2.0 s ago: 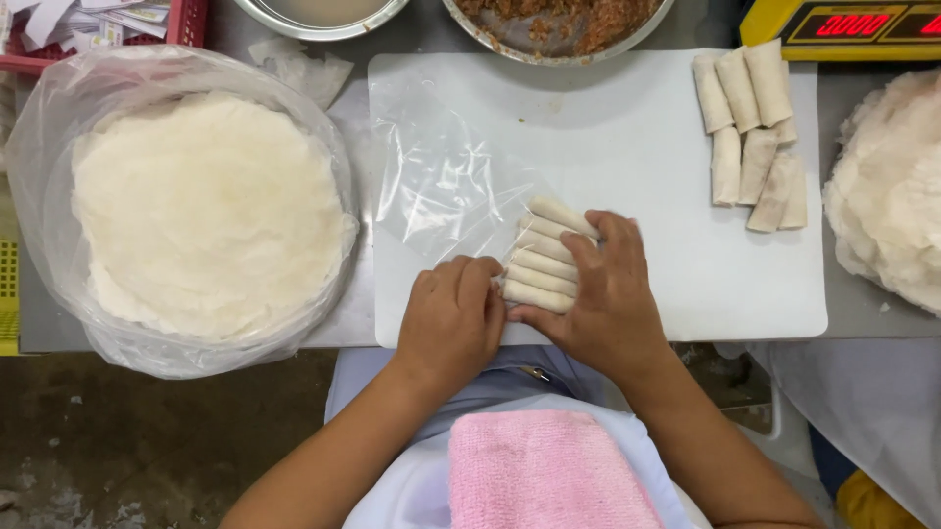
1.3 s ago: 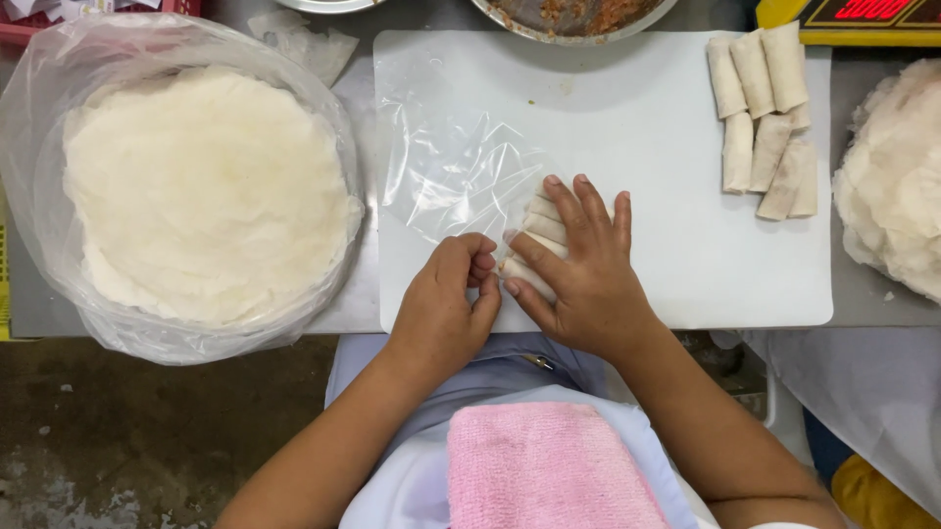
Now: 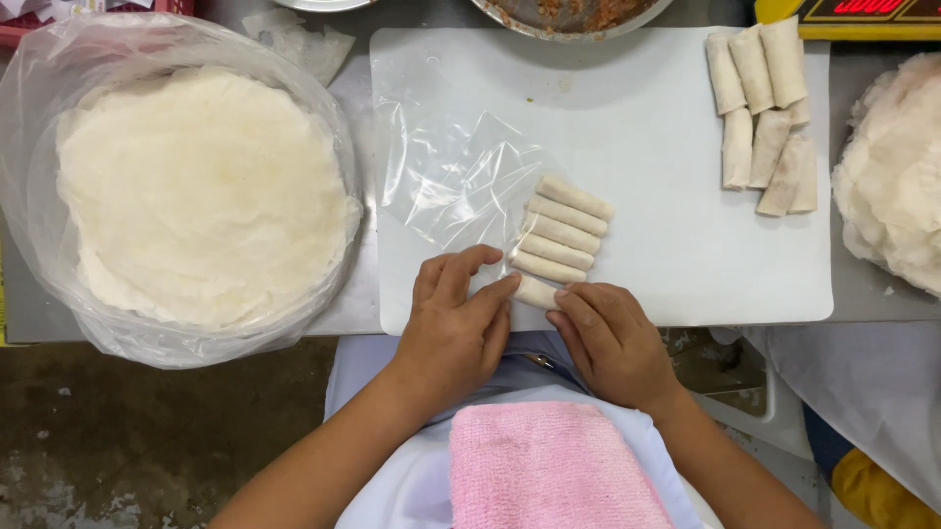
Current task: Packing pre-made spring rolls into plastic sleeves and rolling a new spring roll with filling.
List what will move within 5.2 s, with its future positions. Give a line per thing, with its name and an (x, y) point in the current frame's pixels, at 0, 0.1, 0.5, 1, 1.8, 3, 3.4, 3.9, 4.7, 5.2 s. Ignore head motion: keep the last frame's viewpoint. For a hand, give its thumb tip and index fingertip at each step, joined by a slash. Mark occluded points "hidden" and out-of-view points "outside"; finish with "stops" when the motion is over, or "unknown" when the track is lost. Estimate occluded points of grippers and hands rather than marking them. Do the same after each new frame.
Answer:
clear plastic sleeve: (459, 173) (458, 173) (460, 173) (456, 171) (455, 168) (449, 157) (452, 153) (453, 160) (470, 206) (461, 165)
row of five spring rolls: (557, 244) (557, 244) (557, 244) (557, 244) (544, 241) (530, 234) (524, 230) (521, 222) (527, 273) (513, 274)
left hand: (503, 298)/(514, 281) (509, 300)/(514, 283) (508, 288)/(494, 281) (490, 270)/(490, 255) (489, 281)/(487, 258) (470, 219)/(483, 216) (470, 229)/(481, 212) (491, 256)/(479, 236) (489, 324)/(495, 308) (515, 289)/(516, 256)
right hand: (554, 310)/(554, 293) (555, 310)/(554, 292) (551, 305)/(547, 289) (551, 300)/(550, 288) (516, 299)/(528, 224) (487, 283)/(506, 222) (489, 258)/(500, 216) (498, 246)/(507, 177) (562, 301)/(587, 245) (561, 268)/(559, 245)

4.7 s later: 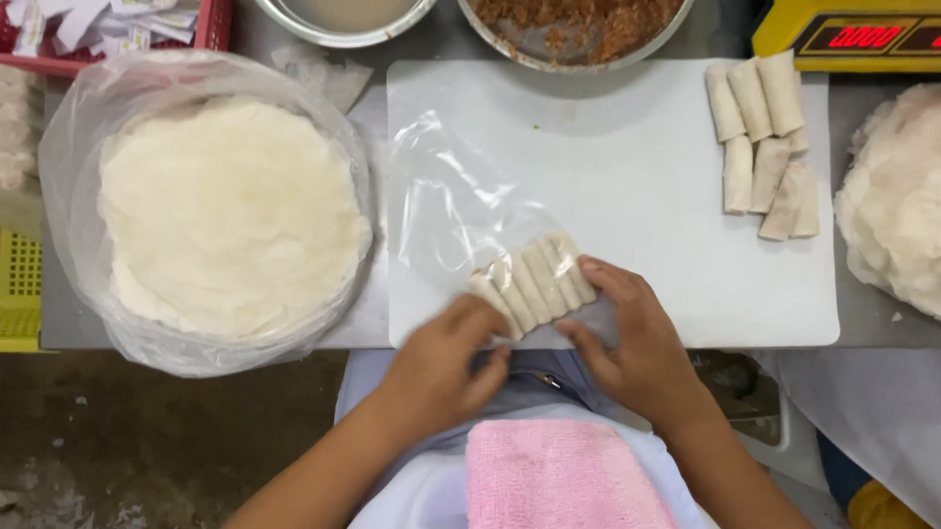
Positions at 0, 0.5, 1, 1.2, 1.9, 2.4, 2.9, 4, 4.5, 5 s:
clear plastic sleeve: (478, 220) (470, 182) (469, 187) (468, 184) (465, 187) (482, 188) (479, 213) (456, 217) (464, 198) (470, 214)
row of five spring rolls: (532, 285) (518, 286) (496, 275) (493, 275) (497, 268) (491, 256) (506, 287) (466, 257) (466, 242) (477, 247)
left hand: (495, 334)/(500, 319) (520, 301)/(521, 269) (566, 330)/(552, 281) (562, 319)/(551, 271) (554, 312)/(551, 259) (549, 292)/(553, 278) (461, 315)/(442, 276) (461, 324)/(444, 275) (507, 285)/(513, 255) (522, 276)/(531, 253)
right hand: (566, 314)/(591, 259) (566, 282)/(564, 259) (558, 272)/(553, 261) (558, 267)/(555, 255) (550, 258)/(549, 252) (562, 273)/(560, 271) (507, 334)/(534, 258) (512, 319)/(529, 264) (528, 297)/(527, 286) (544, 302)/(543, 300)

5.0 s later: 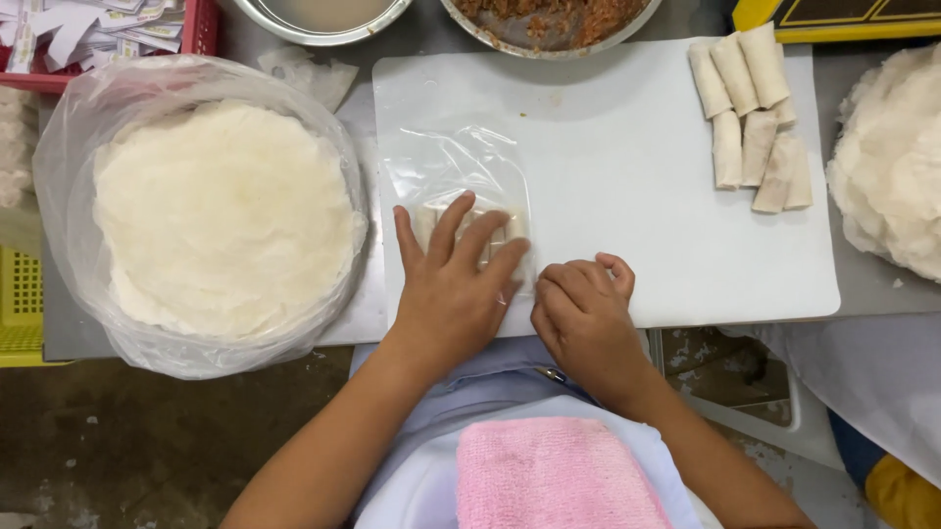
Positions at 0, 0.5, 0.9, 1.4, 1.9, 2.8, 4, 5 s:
clear plastic sleeve: (462, 206) (468, 210) (459, 207) (444, 214) (441, 209) (470, 211) (497, 218) (497, 210)
row of five spring rolls: (470, 238) (493, 232) (472, 224) (442, 218) (446, 216) (464, 200) (460, 181) (458, 176)
left hand: (517, 264)/(525, 240) (470, 318)/(476, 293) (489, 329)/(499, 313) (442, 300)/(457, 246) (501, 257)/(481, 221) (478, 321)/(493, 302) (470, 265)/(471, 249) (446, 126)/(450, 118)
right hand: (541, 289)/(540, 287) (525, 309)/(538, 262) (465, 270)/(501, 214) (486, 285)/(496, 223) (513, 281)/(512, 236) (509, 309)/(483, 278) (513, 245)/(504, 217) (507, 227)/(496, 193)

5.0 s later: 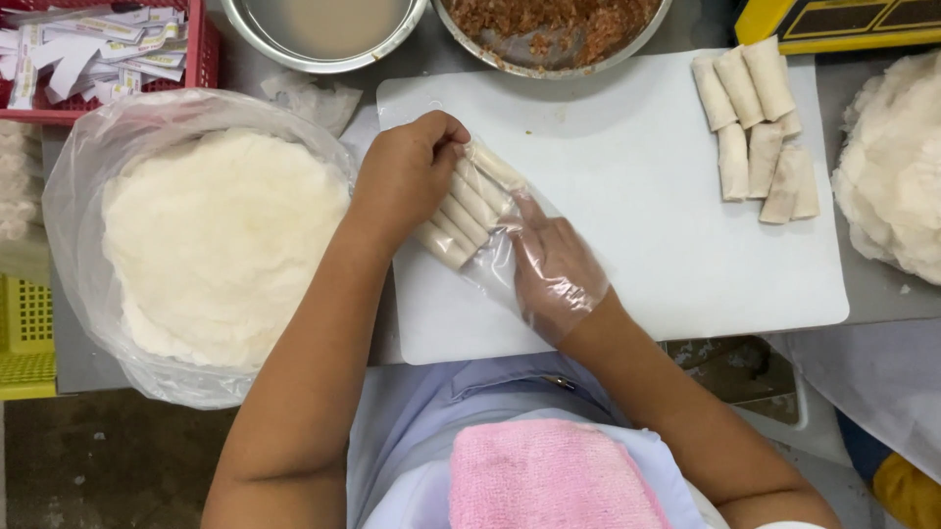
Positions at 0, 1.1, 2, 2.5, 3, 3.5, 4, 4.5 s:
row of five spring rolls: (468, 203) (459, 198) (457, 202) (456, 195) (459, 193) (478, 182) (472, 197) (499, 228)
thin round pastry wrapper: (228, 247) (228, 247) (228, 247) (252, 247) (276, 242) (237, 247) stops
left hand: (455, 155)/(458, 147) (377, 233)/(394, 190) (381, 230)/(398, 201) (468, 281)/(481, 274) (215, 214)/(245, 186) (508, 214)/(505, 153) (556, 357)/(567, 326) (447, 323)/(468, 346)
right hand: (517, 252)/(505, 218) (473, 265)/(458, 248) (486, 273)/(474, 272) (500, 290)/(475, 283) (520, 258)/(486, 229) (506, 302)/(512, 233) (815, 175)/(797, 160) (671, 137)/(721, 48)

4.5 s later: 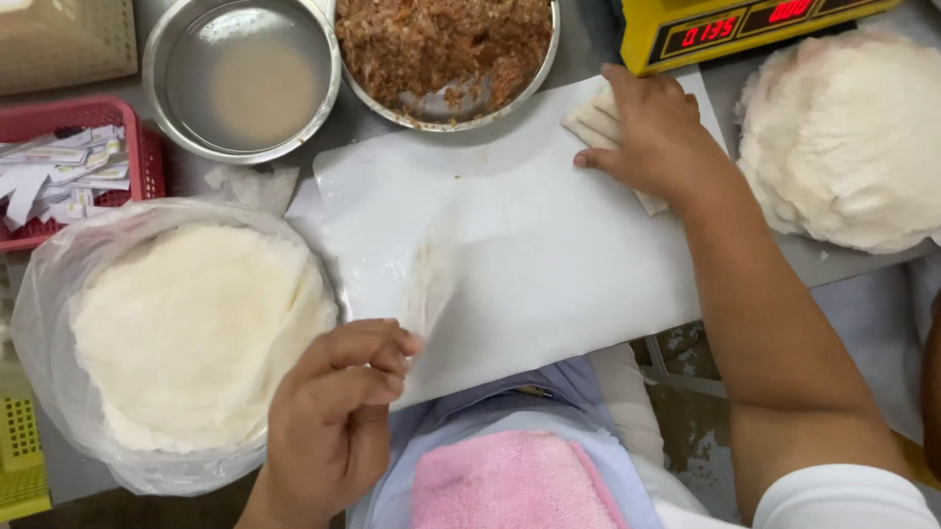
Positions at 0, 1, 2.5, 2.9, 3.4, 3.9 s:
clear plastic sleeve: (429, 287) (454, 200) (408, 257) stops
row of five spring rolls: (428, 282) hidden (380, 234) stops
bunch of three spring rolls: hidden hidden (566, 275) (571, 279) (631, 240) (632, 240)
single spring roll: hidden hidden (526, 266) (542, 273) (559, 282) (566, 288)
single spring roll: hidden hidden (517, 284) (528, 283) (539, 282) (529, 291)
single spring roll: hidden hidden (490, 279) (509, 270) (514, 278) hidden
left hand: (376, 386)/(398, 403) (389, 211)/(395, 216) (545, 324)/(529, 246) (553, 297)/(540, 251) (550, 286)/(540, 255) (544, 286)/(525, 272)
right hand: (575, 168)/(601, 85) (543, 155)/(519, 143) (623, 185)/(615, 175) (557, 316)/(557, 239) (588, 292)/(590, 239) (561, 304)/(573, 264)

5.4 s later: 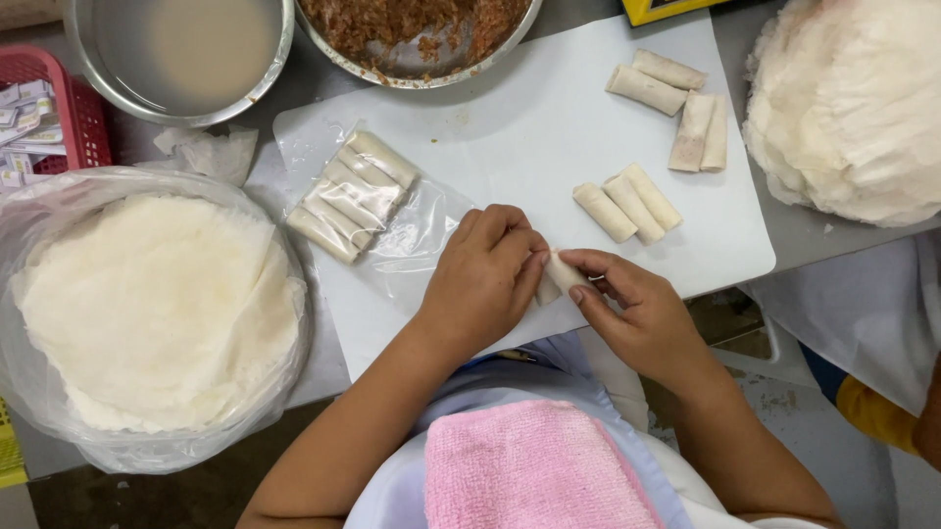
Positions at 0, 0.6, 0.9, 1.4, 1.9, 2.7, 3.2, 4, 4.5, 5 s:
single spring roll: (566, 273) (572, 261) (573, 262) (580, 252) (564, 248) (566, 245) (571, 245) (570, 252) (581, 263) (580, 262)
single spring roll: (545, 288) (545, 288) (545, 288) (545, 288) (547, 260) (549, 261) (560, 257) (558, 251) (572, 266) (572, 267)
single spring roll: hidden (518, 276) (518, 276) (518, 276) (521, 279) (536, 274) (543, 279) (541, 276) hidden hidden
left hand: (540, 250)/(536, 248) (495, 145)/(522, 143) (478, 99)/(512, 63) (524, 195)/(518, 177) (510, 251)/(508, 235) (523, 242)/(526, 231) (540, 236)/(535, 236) (530, 253)/(525, 238) (602, 301)/(568, 217) (589, 311)/(575, 208)
right hand: (576, 292)/(566, 260) (586, 277)/(577, 241) (585, 279)/(576, 243) (587, 271)/(586, 234) (554, 289)/(558, 263) (576, 265)/(583, 270) (585, 268)/(578, 260) (557, 277)/(566, 246) (606, 239)/(610, 225) (613, 247)/(609, 229)

